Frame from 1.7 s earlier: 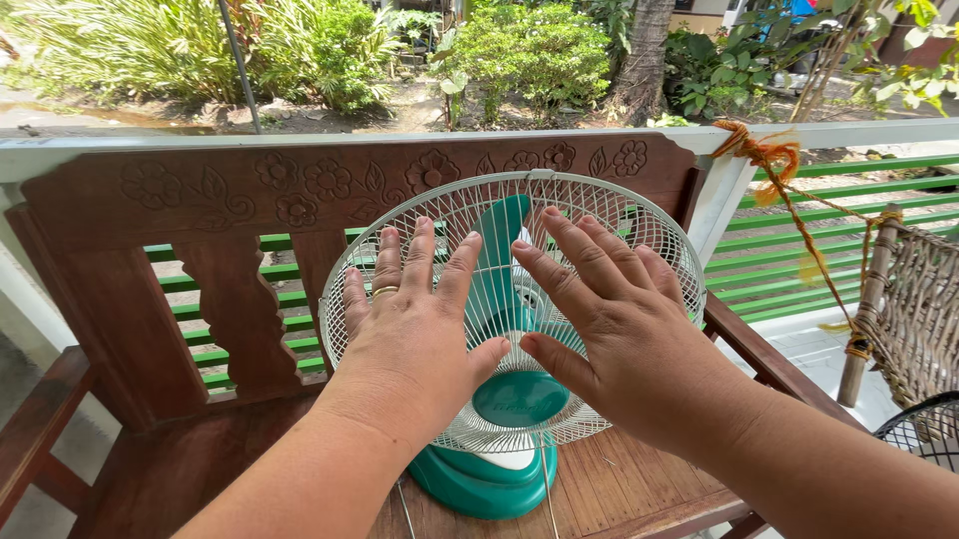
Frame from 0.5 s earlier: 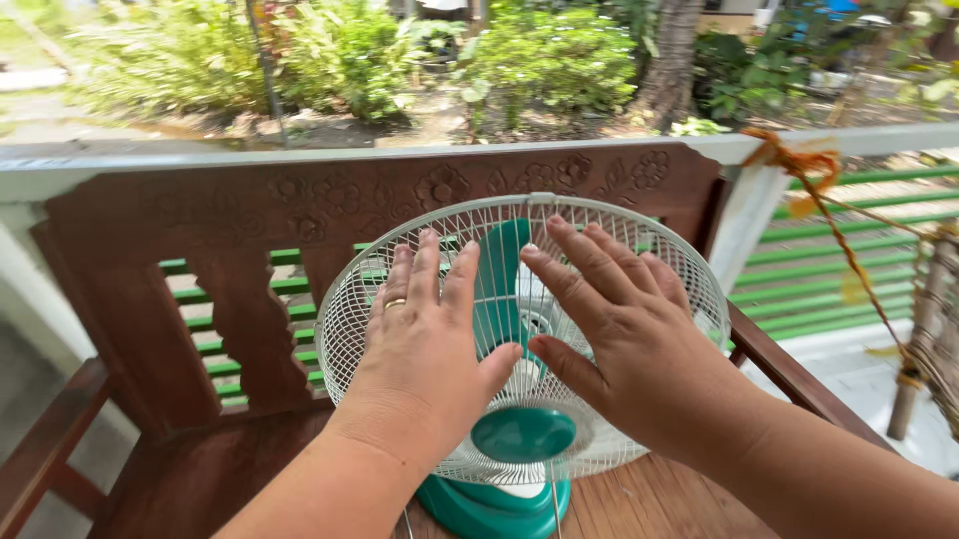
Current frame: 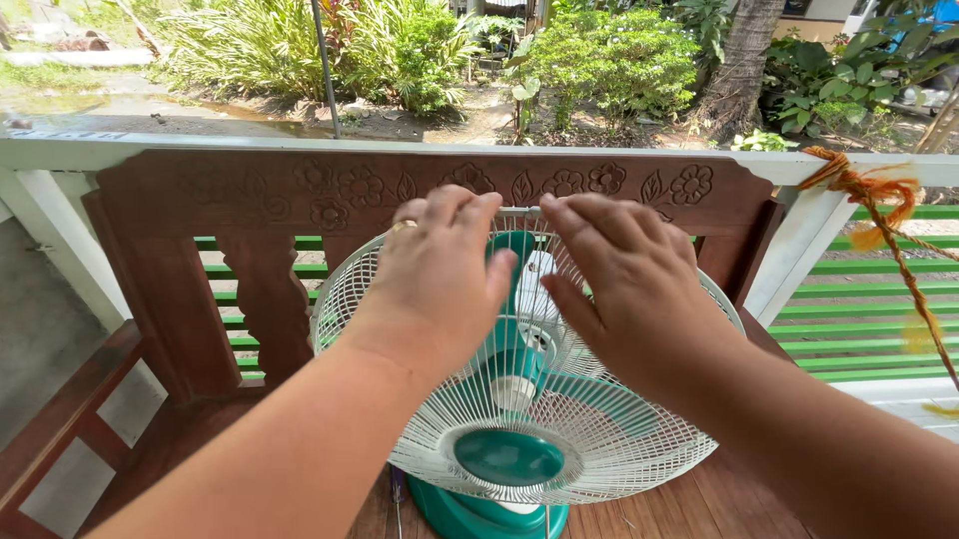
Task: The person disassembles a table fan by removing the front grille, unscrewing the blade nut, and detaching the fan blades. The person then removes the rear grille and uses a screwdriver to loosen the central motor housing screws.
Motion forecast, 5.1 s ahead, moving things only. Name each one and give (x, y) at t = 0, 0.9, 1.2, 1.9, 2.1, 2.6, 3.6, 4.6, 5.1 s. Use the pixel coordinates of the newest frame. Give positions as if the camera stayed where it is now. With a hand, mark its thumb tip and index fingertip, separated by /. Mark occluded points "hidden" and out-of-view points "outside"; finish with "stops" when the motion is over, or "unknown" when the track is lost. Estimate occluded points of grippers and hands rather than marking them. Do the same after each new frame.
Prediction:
white wire front grille with teal centre cap: (521, 367) (519, 367) (520, 366) (498, 359) (498, 360) (498, 360) (494, 353) (466, 344) (465, 356)
teal and white table fan body with rear grille: (491, 502) (434, 471) (427, 472) (400, 467) (403, 469) (407, 465) (393, 454) (365, 442) (388, 458)
left hand: (509, 261)/(489, 199) (349, 273)/(358, 266) (342, 310)/(360, 320) (336, 303)/(346, 304) (339, 305)/(347, 306) (341, 305)/(346, 311) (335, 290)/(341, 313) (355, 281)/(347, 278) (428, 238)/(432, 217)
right hand: (546, 280)/(551, 196) (470, 291)/(469, 218) (450, 293)/(446, 219) (455, 298)/(443, 236) (454, 301)/(444, 239) (460, 302)/(446, 237) (468, 301)/(454, 235) (471, 296)/(457, 230) (582, 282)/(592, 221)

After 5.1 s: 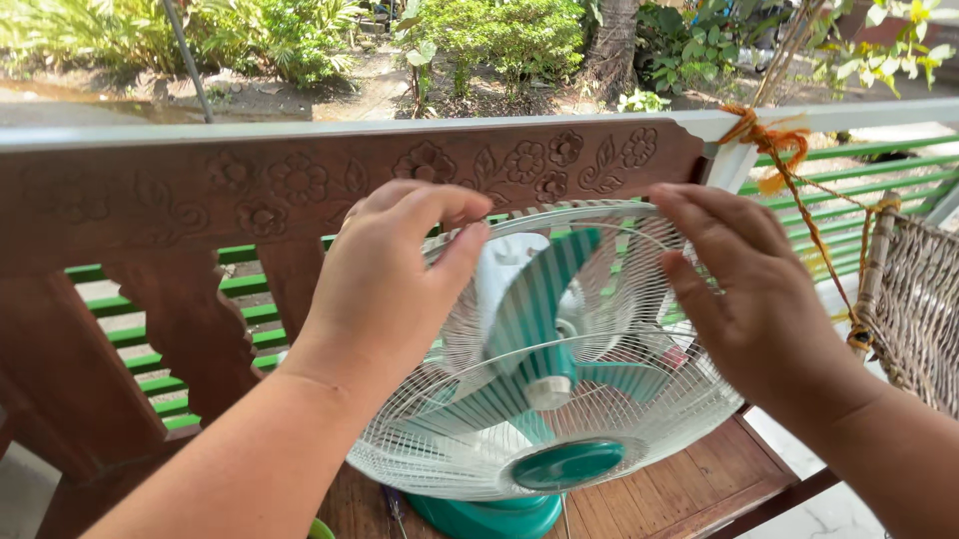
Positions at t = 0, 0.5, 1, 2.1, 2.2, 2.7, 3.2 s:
white wire front grille with teal centre cap: (547, 367) (520, 362) (513, 355) (511, 356) (512, 354) (521, 348) (529, 351)
teal and white table fan body with rear grille: (487, 506) (545, 484) (543, 481) (544, 477) (542, 480) (519, 474) (523, 458)
left hand: (481, 234)/(478, 207) (593, 216)/(587, 207) (602, 218)/(603, 209) (605, 211)/(601, 209) (605, 207)/(604, 206) (619, 206)/(619, 202) (623, 205)/(621, 199)
right hand: (665, 261)/(662, 191) (737, 300)/(713, 292) (714, 330)/(687, 341) (696, 315)/(681, 331) (707, 309)/(686, 327) (647, 397)/(624, 397) (591, 414)/(574, 412)

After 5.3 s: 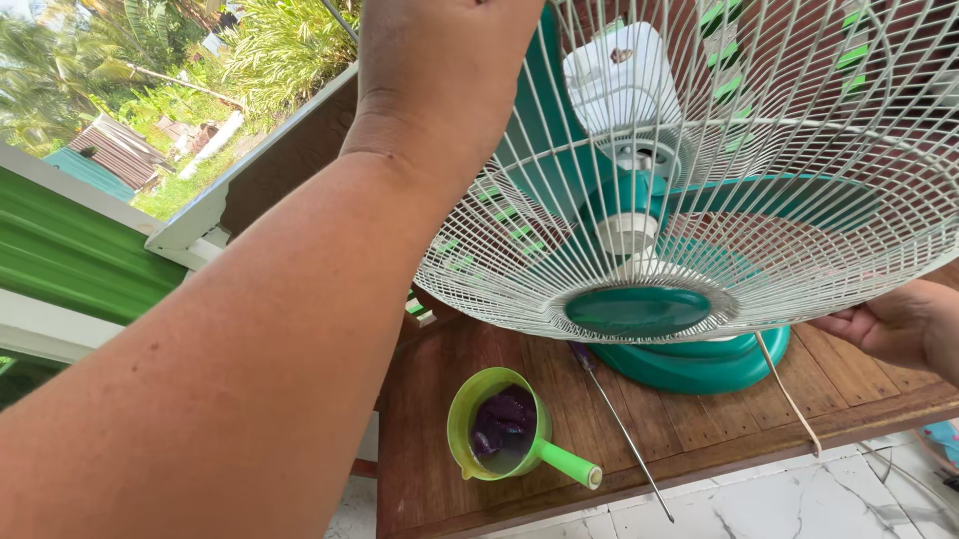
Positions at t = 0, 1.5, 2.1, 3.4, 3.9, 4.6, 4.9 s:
white wire front grille with teal centre cap: (659, 187) (642, 173) (632, 172) (593, 194) (564, 244) (584, 260) (583, 260)
teal and white table fan body with rear grille: (686, 341) (687, 326) (689, 318) (575, 432) (535, 473) (564, 470) (565, 470)
right hand: (834, 273)/(813, 277) (838, 263)/(809, 276) (807, 254)/(782, 266) (900, 328)/(907, 300) (851, 321)/(871, 301) (836, 325)/(868, 298) (837, 328)/(870, 292)

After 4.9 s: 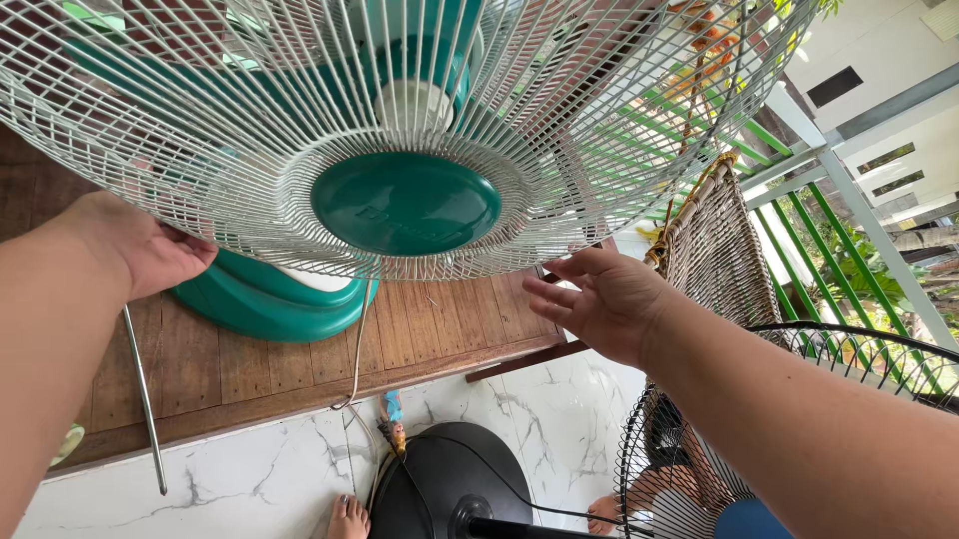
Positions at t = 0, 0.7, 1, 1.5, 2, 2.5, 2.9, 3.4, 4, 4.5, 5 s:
white wire front grille with teal centre cap: (405, 120) (424, 127) (424, 138) (438, 135) (398, 135) (386, 87) (455, 85) (488, 88) (492, 84) (487, 88) (464, 103)
teal and white table fan body with rear grille: (280, 290) (287, 291) (284, 294) (295, 299) (311, 298) (321, 277) (345, 276) (371, 270) (367, 275) (362, 279) (356, 291)
left hand: (153, 198)/(192, 186) (169, 178)/(196, 180) (85, 203)/(147, 208) (143, 163)/(208, 157) (196, 233)/(248, 215) (86, 151)/(168, 166) outside outside outside outside outside
right hand: (561, 263)/(561, 259) (560, 269)/(581, 258) (561, 271)/(586, 251) (570, 276)/(595, 259) (551, 271)/(549, 264) (566, 278)/(570, 263) (721, 182)/(718, 167) outside outside outside (690, 173)/(680, 167)

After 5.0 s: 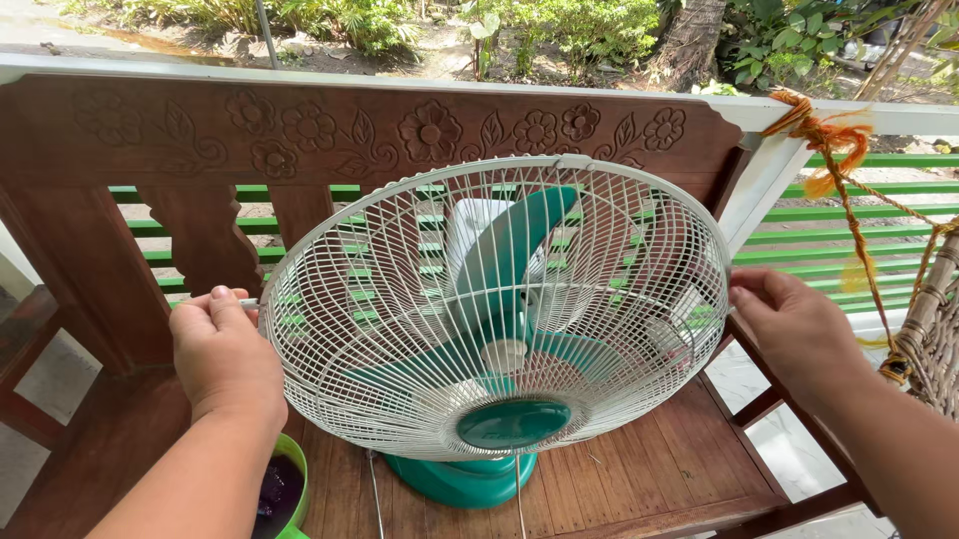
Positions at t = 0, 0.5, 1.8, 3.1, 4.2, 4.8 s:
white wire front grille with teal centre cap: (499, 314) (499, 313) (523, 326) (498, 479) (596, 416) (616, 406)
left hand: (216, 291)/(239, 302) (213, 293)/(236, 305) (220, 329)/(261, 330) (338, 384)/(369, 453) (518, 472)/(521, 492) (535, 454)/(530, 469)
right hand: (730, 290)/(726, 282) (723, 304)/(712, 304) (780, 286)/(765, 296) (847, 352)/(816, 365) (734, 470)/(749, 482) (786, 497)/(806, 475)

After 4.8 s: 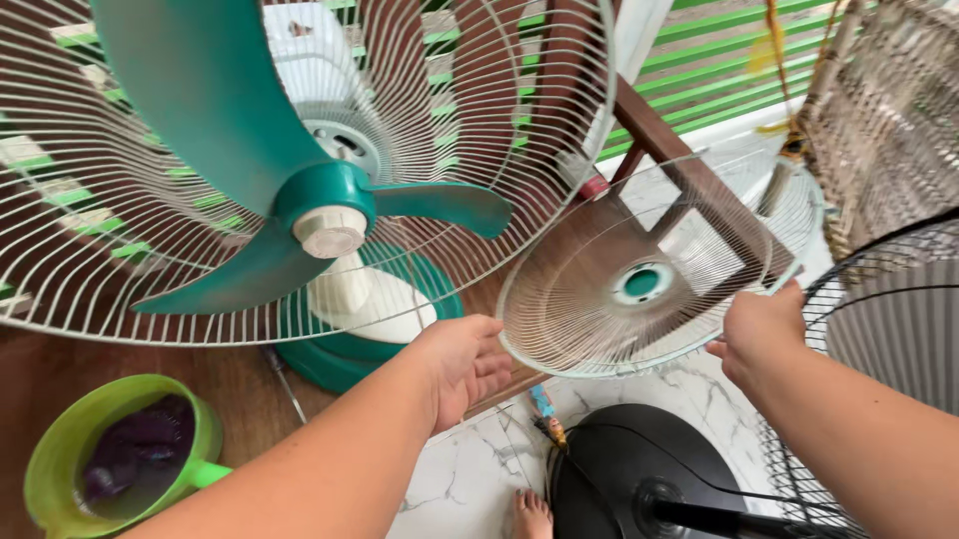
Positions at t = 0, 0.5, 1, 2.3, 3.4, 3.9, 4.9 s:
white wire front grille with teal centre cap: (652, 273) (603, 263) (563, 279) stops
teal three-blade fan propeller: (322, 202) (322, 202) (322, 202) (376, 180) (386, 185) (382, 194) (216, 230)
teal and white table fan body with rear grille: (367, 322) (367, 322) (367, 322) (367, 322) (367, 322) (365, 330) (330, 332)
white blade nut: (330, 232) (330, 232) (330, 232) (410, 236) (437, 230) (423, 225) (416, 246)
left hand: (496, 320)/(491, 334) (419, 287)/(422, 280) (331, 253)/(344, 267) (349, 112)/(332, 53) (221, 112)/(235, 74) outside outside
right hand: (743, 300)/(759, 275) (677, 315)/(688, 316) (625, 331)/(636, 340) (430, 219)/(410, 246) (448, 215)/(434, 243) (438, 205)/(423, 238) (321, 128)/(356, 101)

